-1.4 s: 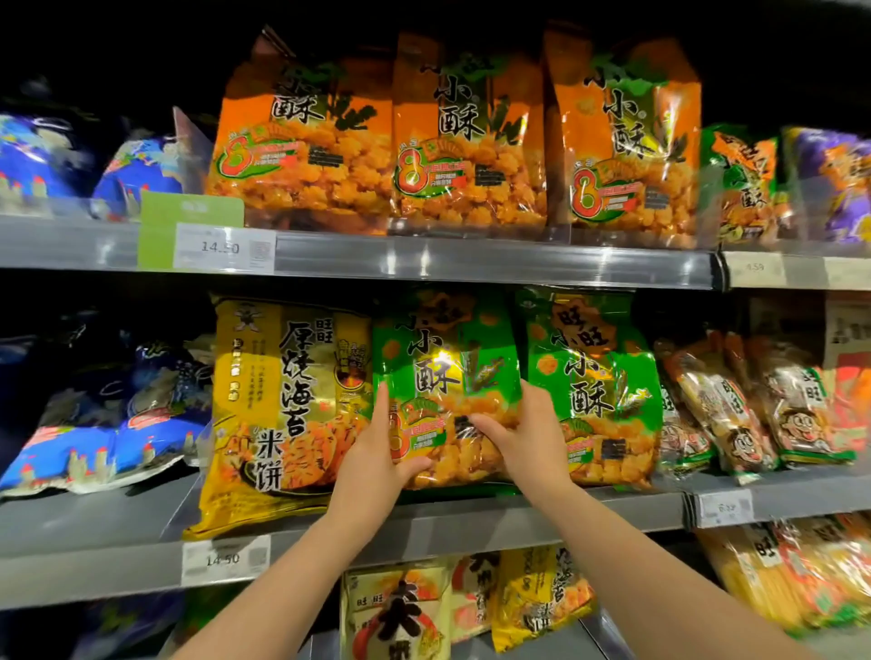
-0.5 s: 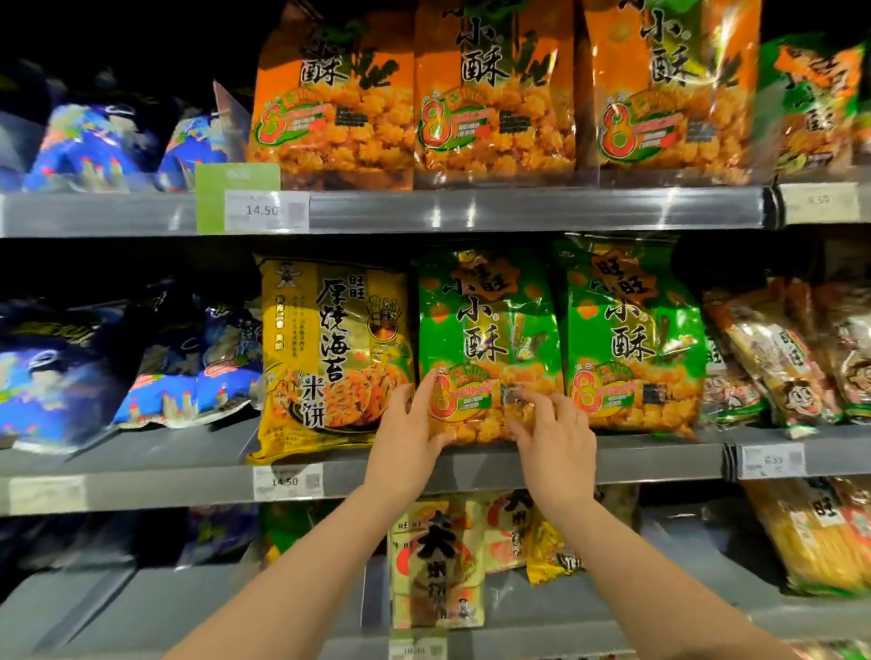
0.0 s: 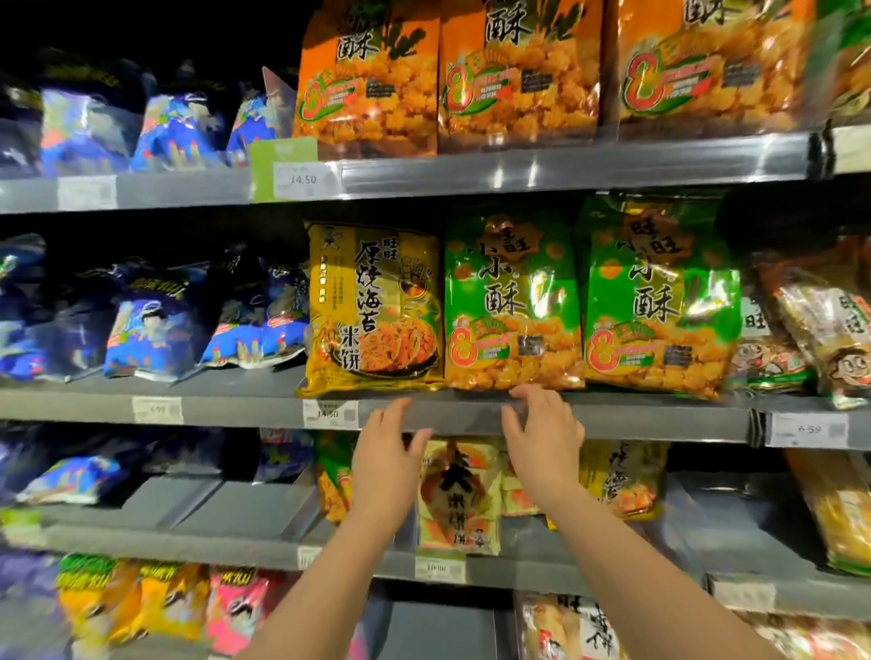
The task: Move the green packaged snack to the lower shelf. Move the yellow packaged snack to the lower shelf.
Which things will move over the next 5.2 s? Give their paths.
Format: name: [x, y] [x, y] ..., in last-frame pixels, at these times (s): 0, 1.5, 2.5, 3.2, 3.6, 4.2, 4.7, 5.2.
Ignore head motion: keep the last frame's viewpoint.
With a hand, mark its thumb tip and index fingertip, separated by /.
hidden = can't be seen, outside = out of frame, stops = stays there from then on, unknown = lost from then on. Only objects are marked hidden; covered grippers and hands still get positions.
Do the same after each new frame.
green snack bag: [335, 474] [357, 474] [313, 588] [604, 576] [582, 504] [564, 504] [573, 498] [579, 503]
left hand: [427, 421]/[407, 392] [348, 476]/[340, 480] [284, 647]/[297, 638] [581, 619]/[592, 605] [548, 508]/[549, 503] [542, 520]/[504, 491] [534, 509]/[508, 474] [380, 384]/[376, 369]
right hand: [508, 401]/[512, 387] [348, 477]/[359, 477] [334, 614]/[387, 579] [637, 629]/[664, 617] [582, 532]/[636, 504] [566, 534]/[632, 508] [558, 501]/[594, 477] [453, 369]/[450, 363]

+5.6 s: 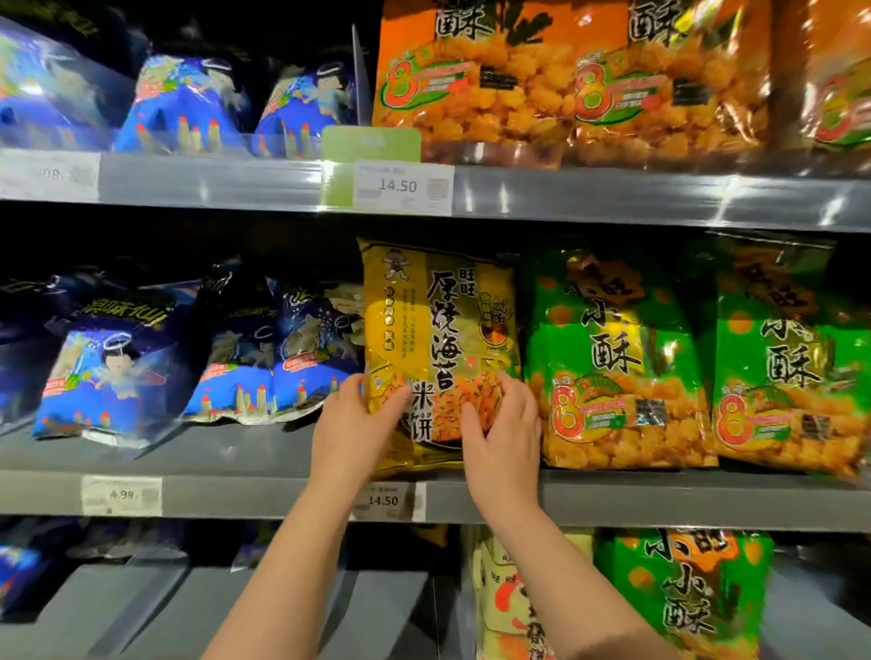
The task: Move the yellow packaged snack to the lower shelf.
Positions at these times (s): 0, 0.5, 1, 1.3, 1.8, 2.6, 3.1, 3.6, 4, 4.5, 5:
yellow seaweed rice cracker bag: [438, 354] [452, 345] [324, 395] [283, 510] outside [401, 617] [392, 595] [394, 582] [392, 580] [395, 564] [385, 570]
left hand: [408, 385]/[376, 374] [434, 365]/[389, 299] [316, 402]/[241, 353] [238, 574]/[175, 479] outside [381, 595]/[356, 585] [392, 590]/[341, 546] [389, 570]/[344, 543] [383, 650]/[381, 613] [387, 621]/[390, 570] [388, 603]/[397, 592]
right hand: [468, 400]/[496, 368] [469, 370]/[511, 359] [432, 386]/[440, 372] [407, 429]/[403, 414] [372, 628]/[399, 582] [424, 653]/[467, 586] [396, 603]/[463, 548] [382, 636]/[425, 564] outside/[410, 620] [400, 625]/[409, 577] [391, 601]/[391, 566]

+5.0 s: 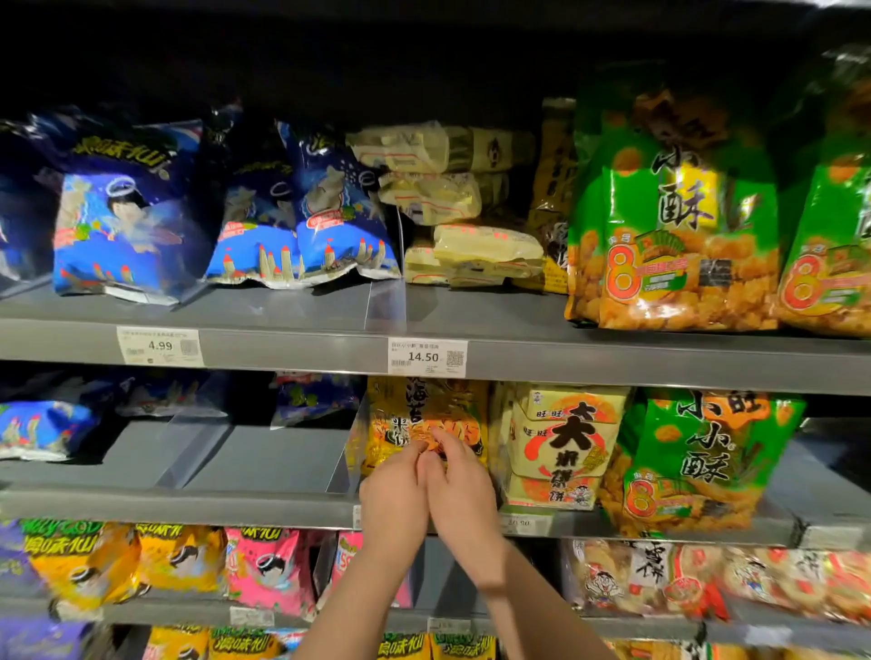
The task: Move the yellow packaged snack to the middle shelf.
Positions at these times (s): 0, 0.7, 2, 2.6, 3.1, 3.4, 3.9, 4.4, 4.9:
yellow seaweed rice cracker bag: [425, 422] [449, 426] stops
pale yellow rice cracker pack: [435, 147] [435, 147] [447, 139] [487, 201] [520, 251] [554, 295] [630, 458] outside [695, 634]
pale yellow rice cracker pack: [438, 195] [438, 195] [451, 195] [496, 280] [427, 227] [449, 248] [496, 404] [568, 595] [572, 569]
left hand: [428, 449]/[434, 442] [481, 290]/[483, 298] [455, 188]/[394, 181] [430, 215]/[450, 220] [453, 230]/[480, 252] [509, 291]/[509, 295] [640, 560]/[566, 466] outside/[613, 627] outside/[608, 602]
right hand: [430, 448]/[427, 421] [503, 274]/[500, 257] [512, 171]/[505, 137] [516, 156]/[564, 188] [541, 257]/[592, 205] [600, 330]/[625, 252] [782, 605]/[708, 413] outside/[755, 586] [804, 600]/[742, 545]

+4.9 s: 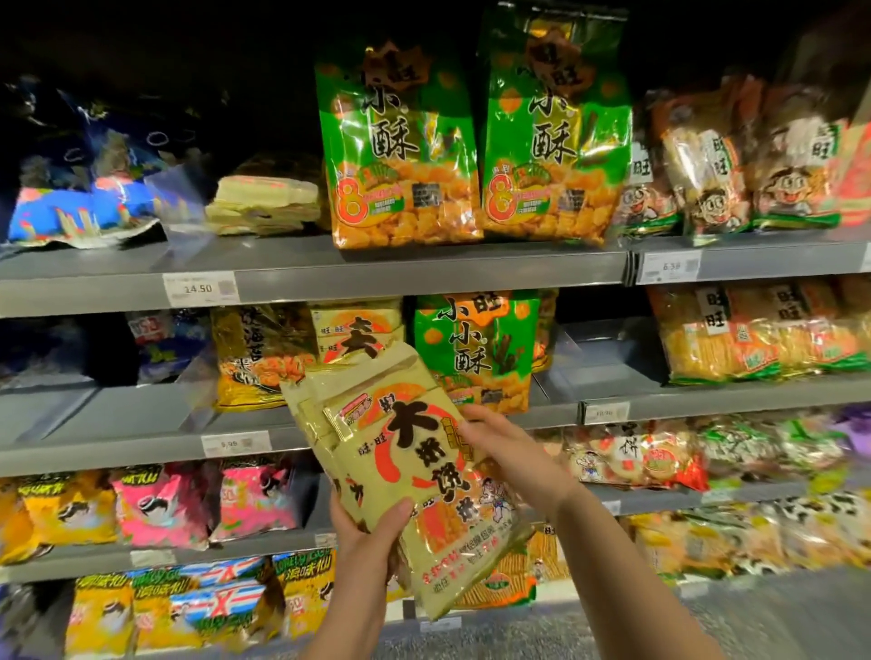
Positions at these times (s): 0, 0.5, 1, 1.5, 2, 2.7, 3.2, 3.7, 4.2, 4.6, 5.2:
green snack bag: [476, 351] [470, 358] [467, 358] [463, 367] [460, 412] [258, 428] [228, 374] [241, 364] [251, 370] stops
pale yellow rice cracker pack: [425, 476] [404, 485] [386, 473] [360, 478] [329, 475] [121, 544] [104, 480] [120, 451] [195, 491] [375, 493] [532, 433]
pale yellow rice cracker pack: [329, 442] [305, 470] [281, 457] [257, 465] [209, 467] outside outside outside [34, 481] [256, 452] [440, 409]
left hand: [412, 499]/[356, 462] [394, 508]/[329, 493] [376, 494]/[307, 482] [356, 494]/[268, 498] [316, 503]/[240, 500] [96, 564]/outside [68, 504]/outside [83, 463]/outside [145, 508]/[71, 504] [299, 492]/[267, 487] [443, 429]/[423, 412]
right hand: [452, 426]/[453, 406] [502, 336]/[520, 336] [493, 341]/[508, 346] [503, 341]/[514, 359] [491, 385]/[503, 406] [299, 453]/[297, 480] [271, 323]/[268, 336] [260, 342]/[290, 338] [213, 443]/[229, 446] [378, 486]/[385, 469] [538, 431]/[548, 423]

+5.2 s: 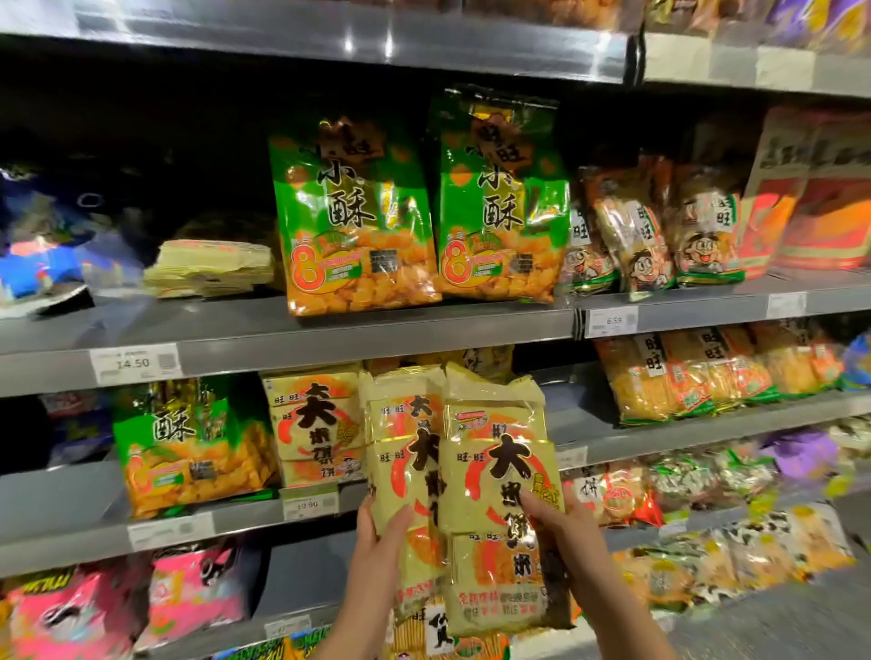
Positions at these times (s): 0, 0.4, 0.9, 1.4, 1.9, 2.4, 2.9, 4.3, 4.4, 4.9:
pale yellow rice cracker pack: [501, 497] [504, 489] [505, 515] [516, 533] [482, 543] [486, 543] [524, 532] [555, 513] [551, 511] [572, 519]
pale yellow rice cracker pack: [406, 476] [397, 417] [399, 402] [404, 398] [413, 386] [408, 383] [411, 387] [419, 359] stops
yellow seaweed rice cracker bag: [476, 362] [476, 362] [476, 362] [476, 362] [476, 362] [476, 362] [476, 362] [487, 405] [488, 408] [463, 391]
left hand: [410, 500]/[388, 480] [395, 446]/[362, 426] [391, 419]/[361, 404] [396, 411]/[357, 410] [402, 396]/[385, 379] [443, 424]/[469, 393] [452, 426]/[456, 393] unknown
right hand: [507, 496]/[516, 483] [514, 489]/[522, 478] [513, 514]/[526, 501] [520, 533]/[534, 522] [487, 536]/[503, 519] [490, 531]/[504, 518] [528, 526]/[542, 520] [560, 510]/[581, 508] [557, 510]/[575, 506] [575, 519]/[599, 512]

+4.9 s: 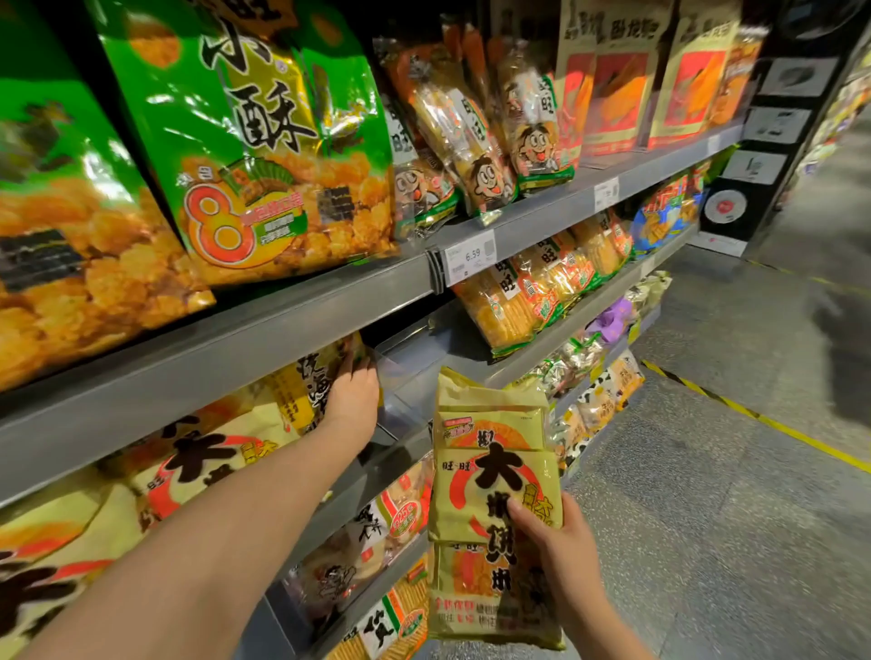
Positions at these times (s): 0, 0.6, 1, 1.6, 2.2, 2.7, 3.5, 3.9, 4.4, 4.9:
pale yellow rice cracker pack: [495, 506] [506, 519] [513, 527] [507, 524] [513, 531] [546, 525] [583, 560] [585, 557] [569, 546] [554, 540]
yellow seaweed rice cracker bag: [316, 384] [312, 385] [337, 376] [346, 379] [349, 384] [366, 391] [391, 388] [407, 380] [394, 388] [386, 392]
left hand: [364, 396]/[373, 367] [377, 392]/[378, 375] [409, 415]/[404, 398] [405, 419]/[396, 417] [417, 435]/[427, 393] [427, 453]/[431, 418] [467, 433]/[473, 389] [492, 406]/[491, 366] [458, 431]/[472, 405] [454, 430]/[456, 434]
right hand: [501, 508]/[517, 481] [504, 531]/[527, 502] [514, 528]/[538, 511] [513, 526]/[533, 508] [522, 529]/[540, 516] [552, 524]/[568, 512] [594, 561]/[607, 544] [596, 560]/[613, 548] [573, 550]/[590, 541] [562, 544]/[579, 531]

